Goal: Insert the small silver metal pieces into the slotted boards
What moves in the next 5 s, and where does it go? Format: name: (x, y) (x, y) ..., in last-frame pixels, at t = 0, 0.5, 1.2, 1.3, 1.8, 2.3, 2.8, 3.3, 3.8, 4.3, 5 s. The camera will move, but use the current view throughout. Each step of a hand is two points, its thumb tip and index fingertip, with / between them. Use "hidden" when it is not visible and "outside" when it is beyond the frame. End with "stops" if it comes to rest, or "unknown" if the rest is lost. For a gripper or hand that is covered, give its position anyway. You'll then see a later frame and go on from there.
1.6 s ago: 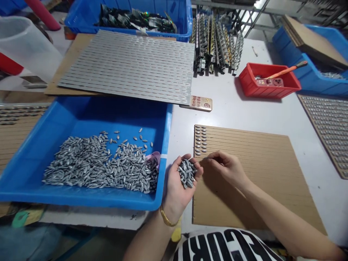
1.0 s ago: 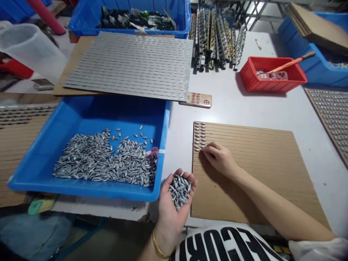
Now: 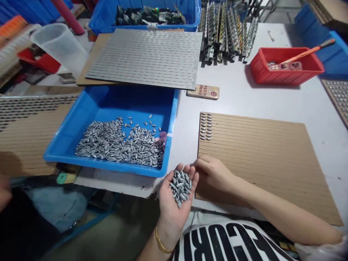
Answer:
handful of small silver metal pieces: (181, 186) (191, 167) (193, 165) stops
left hand: (176, 172)/(179, 167) (187, 155)/(191, 151) (190, 153)/(194, 149) (191, 153)/(195, 148) (192, 154)/(195, 149) (194, 154)/(198, 150) stops
right hand: (199, 169)/(196, 170) (211, 149)/(209, 147) (205, 142)/(202, 143) (206, 142)/(201, 142) (206, 156)/(204, 158) (212, 143)/(209, 145) stops

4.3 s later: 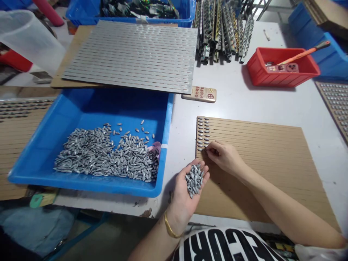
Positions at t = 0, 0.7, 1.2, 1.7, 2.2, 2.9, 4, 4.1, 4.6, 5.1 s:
left hand: (193, 167)/(196, 161) (193, 167)/(196, 161) (193, 167)/(196, 160) (190, 166)/(194, 162) (187, 166)/(191, 162) (189, 165)/(193, 159) (188, 165)/(192, 163) (188, 165)/(192, 162) (186, 164)/(190, 161) (185, 165)/(189, 161)
right hand: (211, 152)/(209, 153) (212, 151)/(210, 152) (208, 155)/(203, 152) (209, 167)/(206, 164) (204, 156)/(199, 157) (202, 164)/(196, 160) (222, 165)/(216, 166) (221, 162)/(215, 161) (212, 158)/(206, 158) (213, 159)/(205, 158)

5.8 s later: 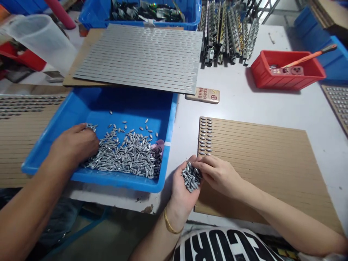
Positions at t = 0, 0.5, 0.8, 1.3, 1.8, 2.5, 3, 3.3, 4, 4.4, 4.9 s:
left hand: (189, 163)/(193, 156) (184, 163)/(187, 157) (183, 163)/(186, 158) (185, 162)/(189, 156) (191, 164)/(192, 157) (186, 163)/(189, 158) (187, 162)/(191, 156) (190, 162)/(194, 156) (183, 163)/(186, 158) (183, 163)/(185, 158) (188, 163)/(191, 157)
right hand: (204, 169)/(193, 165) (210, 163)/(207, 163) (205, 159)/(200, 160) (206, 160)/(200, 157) (204, 167)/(197, 167) (214, 162)/(207, 161) (214, 161)/(208, 162) (206, 167)/(200, 161) (211, 165)/(206, 164) (207, 165)/(200, 164) (206, 165)/(199, 161)

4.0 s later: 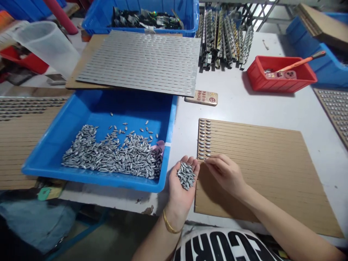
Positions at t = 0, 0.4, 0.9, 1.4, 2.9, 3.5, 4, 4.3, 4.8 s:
handful of small silver metal pieces: (185, 175) (185, 175) (190, 177) (188, 176) (192, 180) (190, 177) (184, 181) (187, 190) (197, 193)
left hand: (183, 164)/(186, 158) (182, 164)/(184, 159) (187, 163)/(190, 157) (185, 163)/(188, 159) (191, 164)/(194, 159) (187, 164)/(191, 158) (181, 167)/(185, 162) (183, 173)/(188, 168) (192, 176)/(195, 168)
right hand: (210, 165)/(205, 164) (206, 166)/(200, 165) (205, 165)/(198, 161) (212, 170)/(210, 166) (197, 169)/(191, 167) (207, 169)/(204, 166) (208, 171)/(201, 171) (205, 170)/(200, 170) (208, 180)/(199, 171)

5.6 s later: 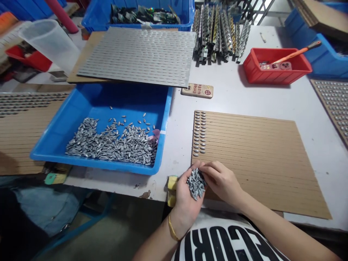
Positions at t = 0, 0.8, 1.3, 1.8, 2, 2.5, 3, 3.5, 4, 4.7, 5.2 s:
handful of small silver metal pieces: (196, 183) (196, 184) (196, 184) (197, 184) (202, 183) (200, 189) (198, 192) (198, 192) (201, 192) (191, 185) (190, 179)
left hand: (193, 169)/(196, 162) (193, 169)/(198, 161) (191, 170)/(197, 161) (193, 169)/(199, 161) (198, 168)/(204, 161) (198, 172)/(201, 165) (194, 174)/(199, 167) (194, 175)/(199, 169) (199, 175)/(202, 171) (189, 170)/(194, 170) (184, 165)/(190, 159)
right hand: (205, 173)/(199, 171) (207, 161)/(201, 159) (207, 160)/(200, 158) (209, 160)/(203, 155) (215, 161)/(207, 154) (212, 170)/(209, 170) (206, 164)/(200, 162) (206, 168)/(199, 164) (211, 184)/(208, 184) (209, 161)/(206, 162) (213, 171)/(206, 163)

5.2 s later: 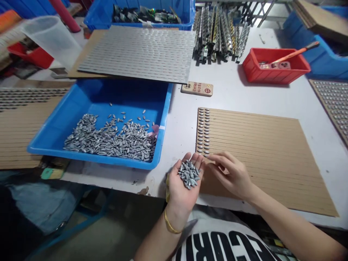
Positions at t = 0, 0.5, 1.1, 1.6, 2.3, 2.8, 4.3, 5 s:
handful of small silver metal pieces: (189, 174) (189, 177) (178, 174) (178, 174) (177, 175) (178, 174) (193, 185) (194, 187)
left hand: (183, 161)/(188, 155) (183, 163)/(189, 157) (176, 162)/(179, 156) (175, 162)/(179, 156) (176, 163)/(178, 159) (176, 163)/(178, 158) (190, 172)/(195, 166) (192, 173)/(195, 166)
right hand: (211, 166)/(204, 158) (212, 175)/(210, 172) (207, 164)/(203, 163) (207, 164)/(202, 160) (202, 162)/(197, 159) (203, 163)/(196, 161) (210, 162)/(206, 163) (207, 169)/(200, 163)

